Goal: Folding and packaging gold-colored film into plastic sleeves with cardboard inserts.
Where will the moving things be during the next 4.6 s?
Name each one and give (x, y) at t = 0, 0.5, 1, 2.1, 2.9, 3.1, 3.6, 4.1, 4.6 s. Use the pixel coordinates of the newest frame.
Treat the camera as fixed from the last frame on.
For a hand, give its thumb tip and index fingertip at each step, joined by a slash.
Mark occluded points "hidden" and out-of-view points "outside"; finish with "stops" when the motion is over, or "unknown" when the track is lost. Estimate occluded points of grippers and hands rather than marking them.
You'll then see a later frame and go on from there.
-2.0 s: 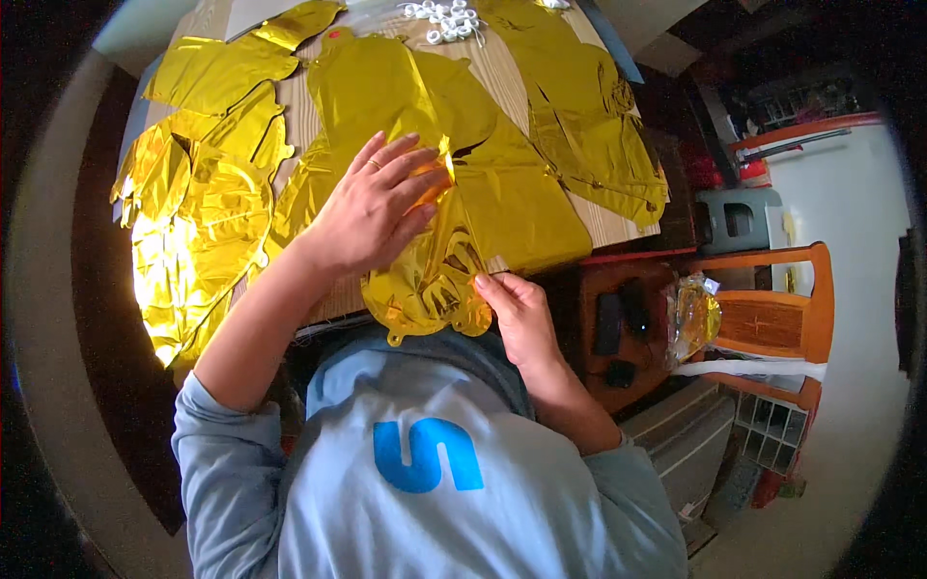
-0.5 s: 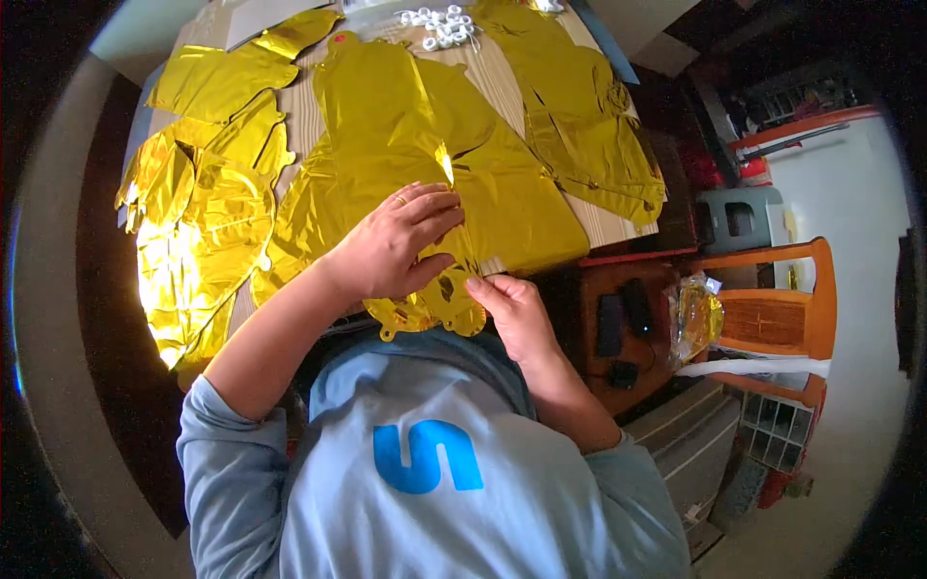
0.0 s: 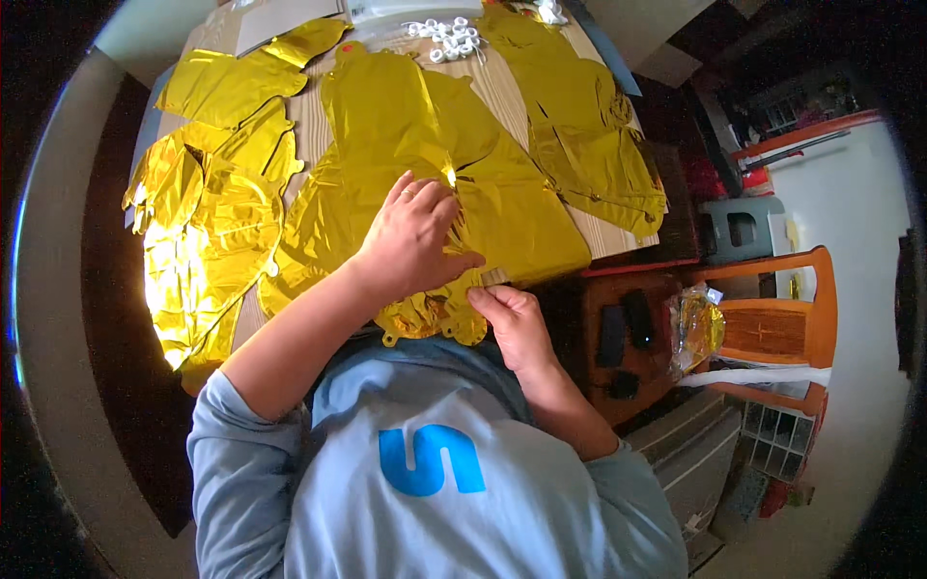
gold foil balloon with red valve dot: (430, 203) (427, 197) (410, 192) (401, 204) (402, 201) (403, 202) (395, 189) stops
left hand: (465, 254)/(458, 203) (449, 194)/(441, 164) (350, 264)/(339, 208) (398, 216)/(394, 160) (430, 241)/(423, 176) stops
right hand: (470, 288)/(474, 314) (471, 289)/(479, 317) (478, 287)/(474, 307) (460, 290)/(456, 306) (473, 300)/(482, 317) (497, 181)/(508, 191) (458, 118)/(469, 113) (457, 141)/(433, 118) (431, 159)/(416, 128)

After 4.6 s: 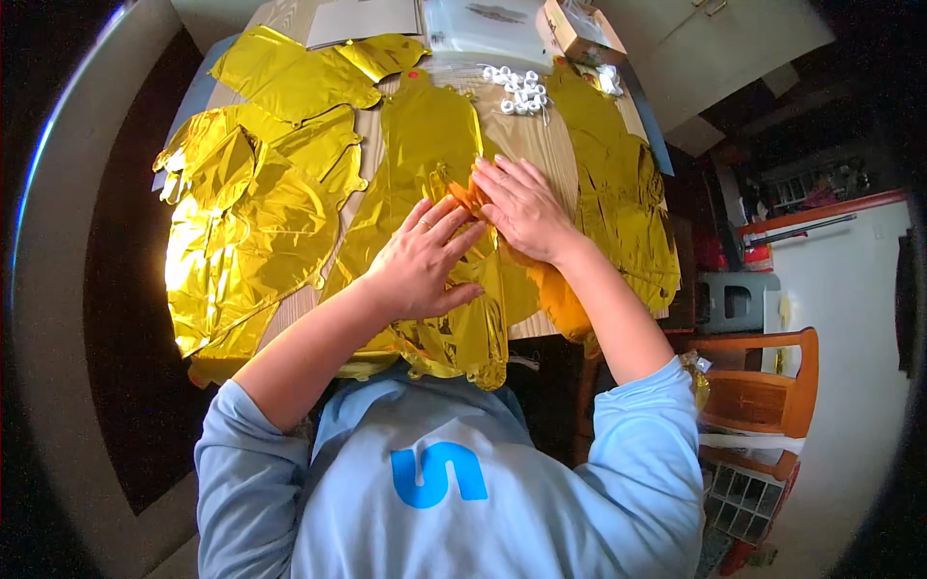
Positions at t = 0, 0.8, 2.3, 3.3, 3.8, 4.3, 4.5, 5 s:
gold foil balloon with red valve dot: (446, 229) (447, 232) (468, 246) (466, 244) (461, 239) (460, 243) (458, 242) (452, 242)
left hand: (478, 288)/(481, 224) (405, 280)/(413, 243) (466, 285)/(471, 207) (428, 264)/(458, 205) (420, 265)/(460, 206) (501, 206)/(517, 188) (497, 190)/(511, 169) (478, 172)/(483, 133)
right hand: (485, 207)/(476, 173) (485, 217)/(476, 165) (543, 244)/(553, 220) (493, 328)/(481, 296) (496, 250)/(503, 206) (490, 257)/(501, 204) (488, 266)/(500, 208) (494, 330)/(500, 267)

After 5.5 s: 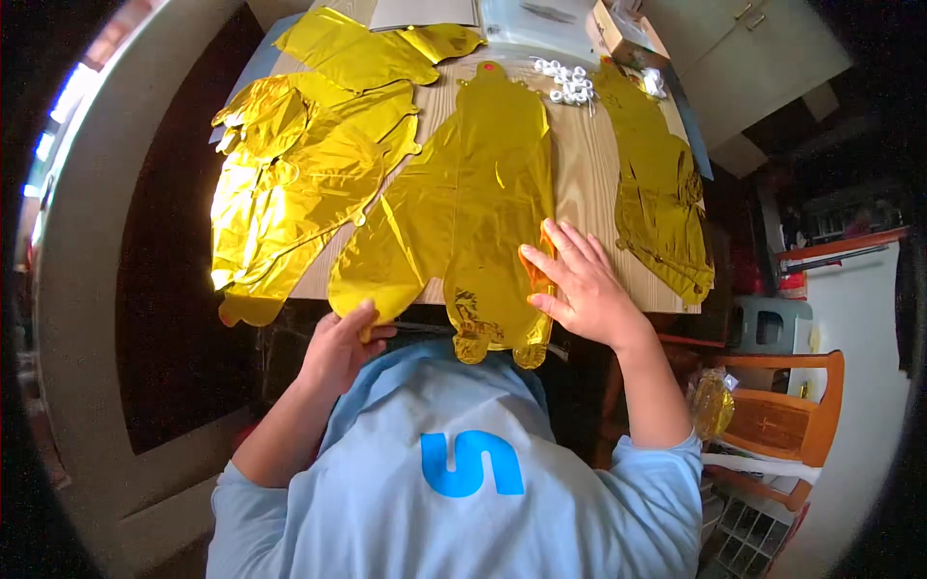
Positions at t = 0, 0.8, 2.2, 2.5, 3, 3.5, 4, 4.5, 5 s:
left hand: (363, 299)/(377, 300) (450, 225)/(466, 194) (461, 221)/(468, 172) (450, 248)/(468, 199) (444, 256)/(465, 215) (446, 260)/(465, 215) (442, 250)/(464, 211) (443, 245)/(468, 200) (453, 142)/(460, 111)
right hand: (536, 300)/(527, 248) (540, 298)/(532, 247) (482, 333)/(456, 294) (534, 360)/(529, 336) (488, 327)/(482, 280) (565, 254)/(559, 238) (455, 298)/(457, 276) (450, 299)/(451, 263) (452, 299)/(454, 266)

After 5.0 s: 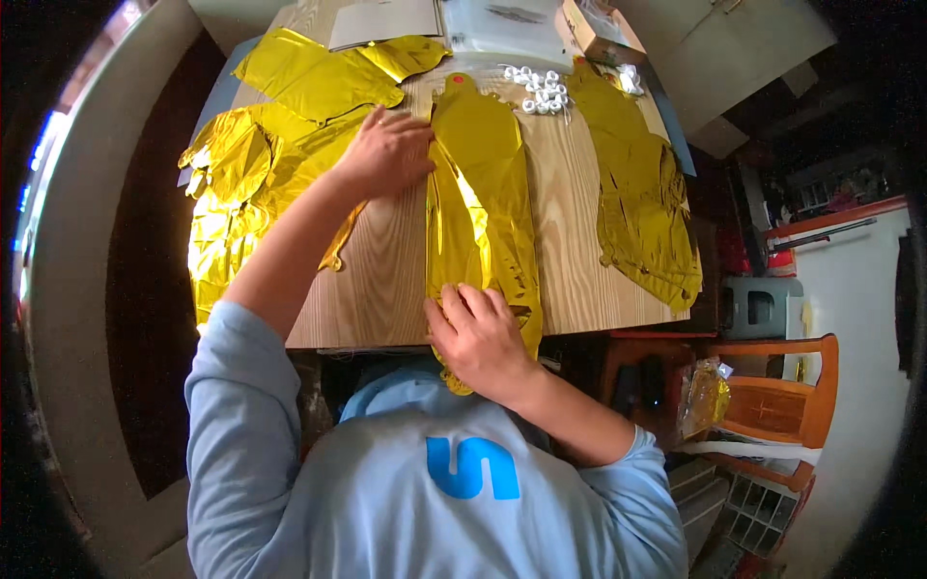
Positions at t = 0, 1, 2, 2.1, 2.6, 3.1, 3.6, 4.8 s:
left hand: (426, 166)/(430, 132) (425, 146)/(424, 115) (458, 242)/(433, 177) (463, 245)/(436, 178) (463, 248)/(439, 181) (465, 248)/(442, 180) (482, 262)/(459, 192) (523, 200)/(522, 146)
right hand: (438, 335)/(436, 302) (438, 340)/(437, 304) (506, 223)/(513, 182) (500, 225)/(507, 183) (506, 226)/(510, 182) (504, 230)/(509, 183) (503, 233)/(509, 183) (519, 275)/(521, 220)

